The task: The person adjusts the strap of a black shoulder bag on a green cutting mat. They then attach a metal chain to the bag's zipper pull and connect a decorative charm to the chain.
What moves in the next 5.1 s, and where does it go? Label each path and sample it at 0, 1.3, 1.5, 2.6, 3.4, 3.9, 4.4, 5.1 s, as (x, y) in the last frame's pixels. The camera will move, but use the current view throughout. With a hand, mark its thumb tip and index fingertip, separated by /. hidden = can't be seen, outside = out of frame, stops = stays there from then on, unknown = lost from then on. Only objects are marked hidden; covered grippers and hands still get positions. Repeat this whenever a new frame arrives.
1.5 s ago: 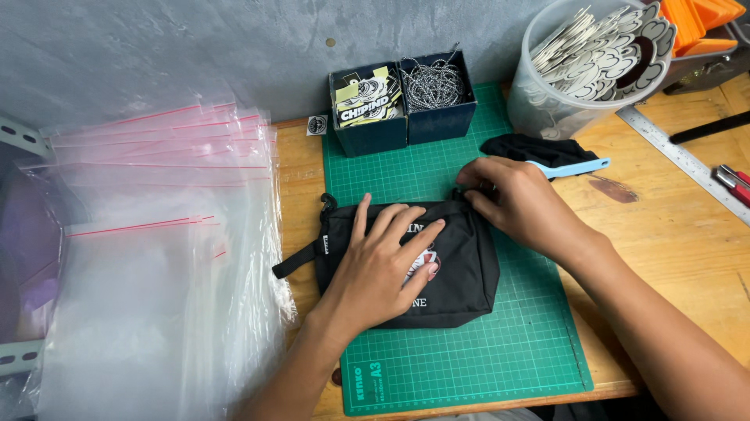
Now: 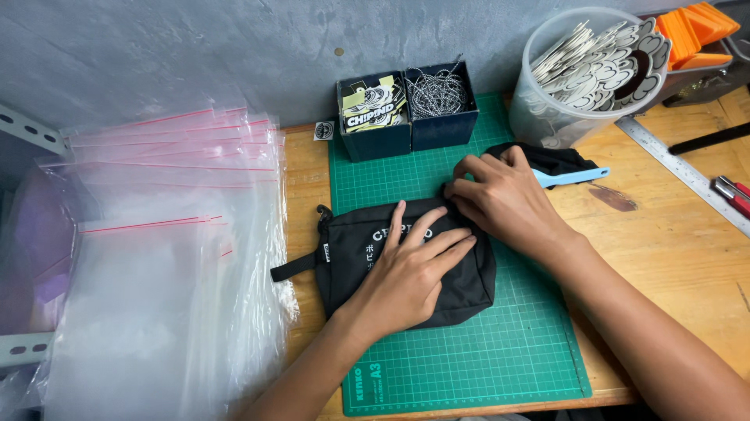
short metal ball chain: hidden hidden hidden (426, 49) (455, 195) stops
left hand: (432, 271)/(472, 239) (447, 209)/(446, 198) (448, 207)/(449, 198) (447, 200)/(445, 197) (444, 199)/(445, 196) (442, 198)/(445, 196) (440, 197)/(443, 195) (435, 193)/(438, 191)
right hand: (451, 195)/(454, 195) (452, 197)/(455, 197) (455, 195)/(456, 196) (432, 57)/(425, 44) (465, 197)/(463, 185) (463, 196)/(463, 190) (458, 196)/(456, 190) (460, 200)/(457, 192)

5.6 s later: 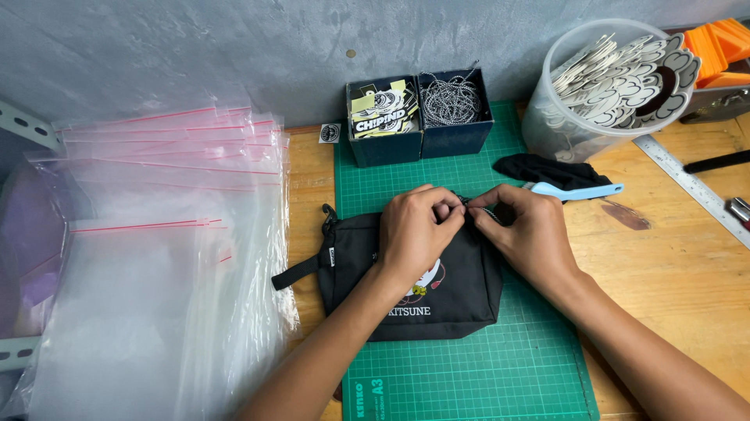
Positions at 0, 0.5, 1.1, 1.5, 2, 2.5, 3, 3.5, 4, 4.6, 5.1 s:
short metal ball chain: (469, 207) (465, 206) (463, 207) (461, 208) (458, 208) (457, 205) (466, 201) (475, 197) (482, 195) (485, 192) (488, 193)
left hand: (459, 211)/(459, 210) (456, 209)/(453, 210) (459, 213)/(457, 216) (458, 217)/(456, 217) (449, 217)/(448, 202) (452, 214)/(452, 200) (452, 196)/(450, 202) (461, 206)/(465, 194) (465, 209)/(470, 200) (464, 209)/(471, 199) (472, 214)/(473, 201)
right hand: (476, 214)/(472, 204) (473, 212)/(472, 203) (464, 213)/(463, 203) (464, 214)/(461, 210) (464, 214)/(459, 211) (465, 212)/(459, 206) (477, 203)/(473, 189) (479, 199)/(476, 194) (484, 196)/(484, 188) (492, 191)/(488, 183) (498, 192)/(494, 184)

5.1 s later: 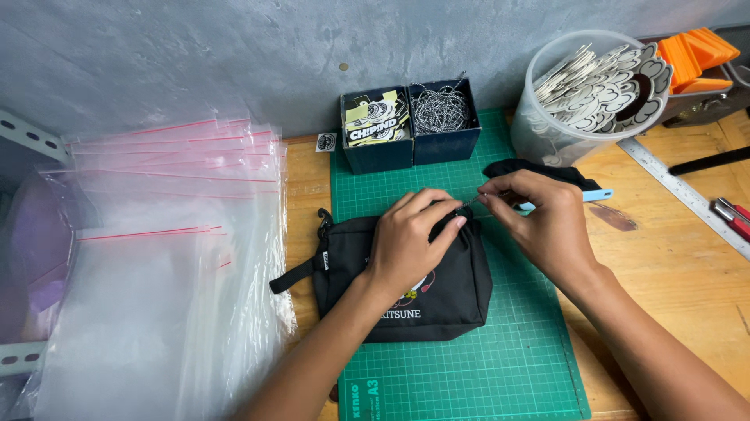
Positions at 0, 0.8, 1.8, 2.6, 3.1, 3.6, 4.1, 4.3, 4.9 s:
black Kitsune zipper bag: (403, 277) (418, 265) stops
short metal ball chain: (477, 196) (503, 174) (512, 168) (494, 171) (495, 165) (496, 167) (493, 170) stops
skull and crossbones charm tag: hidden hidden hidden (542, 149) (521, 165) (511, 168) (507, 173) (504, 174) (509, 169)
left hand: (462, 217)/(462, 204) (502, 188)/(504, 176) (502, 176)/(504, 175) (489, 176)/(494, 170) (485, 175)/(490, 164) (489, 177)/(495, 165) (489, 177)/(493, 165) (487, 180)/(490, 168) (485, 175)/(488, 166)
right hand: (486, 195)/(482, 187) (513, 173)/(509, 166) (567, 60)/(566, 66) (553, 159)/(576, 118) (524, 181)/(521, 164) (520, 180)/(512, 164) (517, 187)/(519, 152) (516, 187)/(518, 152) (514, 180)/(530, 146)

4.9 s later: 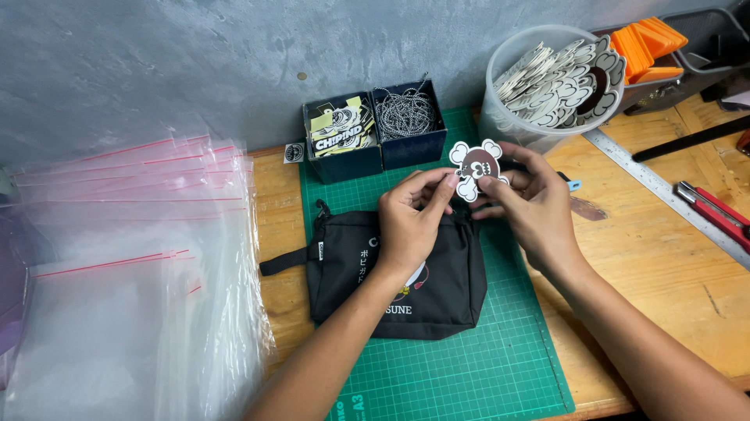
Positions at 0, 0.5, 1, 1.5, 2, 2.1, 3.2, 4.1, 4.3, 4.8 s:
short metal ball chain: (457, 173) (464, 181) (477, 197) (473, 186) (474, 186) (472, 186) (465, 192) (472, 193) (473, 192) (467, 200)
skull and crossbones charm tag: (478, 170) (482, 169) (478, 224) stops
left hand: (454, 178)/(456, 169) (461, 185)/(462, 179) (452, 176)/(458, 166) (472, 191)/(476, 177) (465, 196)/(482, 183) (462, 197)/(481, 184) (461, 196)/(468, 189) (469, 202)/(471, 197) (471, 202)/(472, 196) (465, 206)/(464, 202)
right hand: (483, 181)/(497, 145) (468, 186)/(467, 174) (484, 199)/(486, 196) (473, 190)/(476, 192) (474, 194)/(473, 195) (474, 197)/(473, 196) (474, 197)/(474, 189) (482, 192)/(480, 189) (485, 188)/(471, 166) (471, 193)/(469, 192)

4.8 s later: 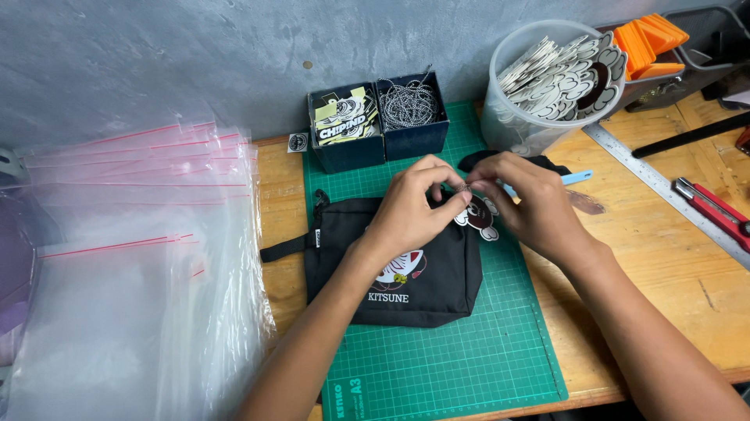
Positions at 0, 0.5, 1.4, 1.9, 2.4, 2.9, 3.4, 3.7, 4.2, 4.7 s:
short metal ball chain: (468, 189) (461, 193) (461, 186) (453, 207) (451, 199) (451, 196) stops
skull and crossbones charm tag: (478, 214) (472, 219) (464, 226) (457, 235) (455, 229) (457, 227) (458, 227) (462, 226) stops
left hand: (466, 196)/(465, 192) (455, 197)/(462, 196) (458, 186)/(467, 176) (446, 201)/(444, 202) (449, 195)/(445, 199) (445, 191)/(444, 201) (447, 192)/(446, 199) (446, 195)/(450, 198) stops
right hand: (472, 183)/(470, 182) (467, 192)/(467, 190) (466, 184)/(469, 182) (456, 204)/(462, 198) (457, 199)/(459, 199) (460, 197)/(456, 195) (455, 197)/(454, 192) (454, 196)/(454, 190) (457, 198)/(455, 195) (459, 198)/(460, 195)

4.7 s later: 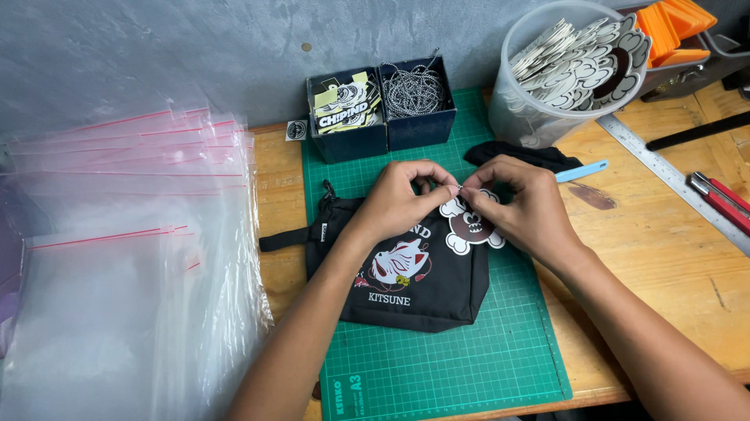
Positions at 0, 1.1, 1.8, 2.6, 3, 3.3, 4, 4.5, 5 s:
skull and crossbones charm tag: (472, 223) (454, 224) (470, 218) (459, 241) stops
black cloth: (521, 154) (521, 154) (521, 154) (501, 180) (460, 207) (479, 219) (482, 233) (464, 221) (463, 215)
left hand: (451, 192)/(456, 190) (450, 190)/(456, 182) (453, 185)/(454, 174) (464, 252)/(446, 193) (462, 257)/(436, 199) (462, 264)/(438, 200) (456, 279)/(440, 205) (432, 222)/(438, 201) (447, 254)/(436, 184)
right hand: (465, 191)/(466, 188) (458, 197)/(464, 193) (480, 173)/(479, 170) (488, 198)/(489, 182) (452, 228)/(451, 228) (484, 220)/(476, 219) (459, 256)/(457, 269) (451, 221)/(443, 212) (471, 217)/(463, 210)

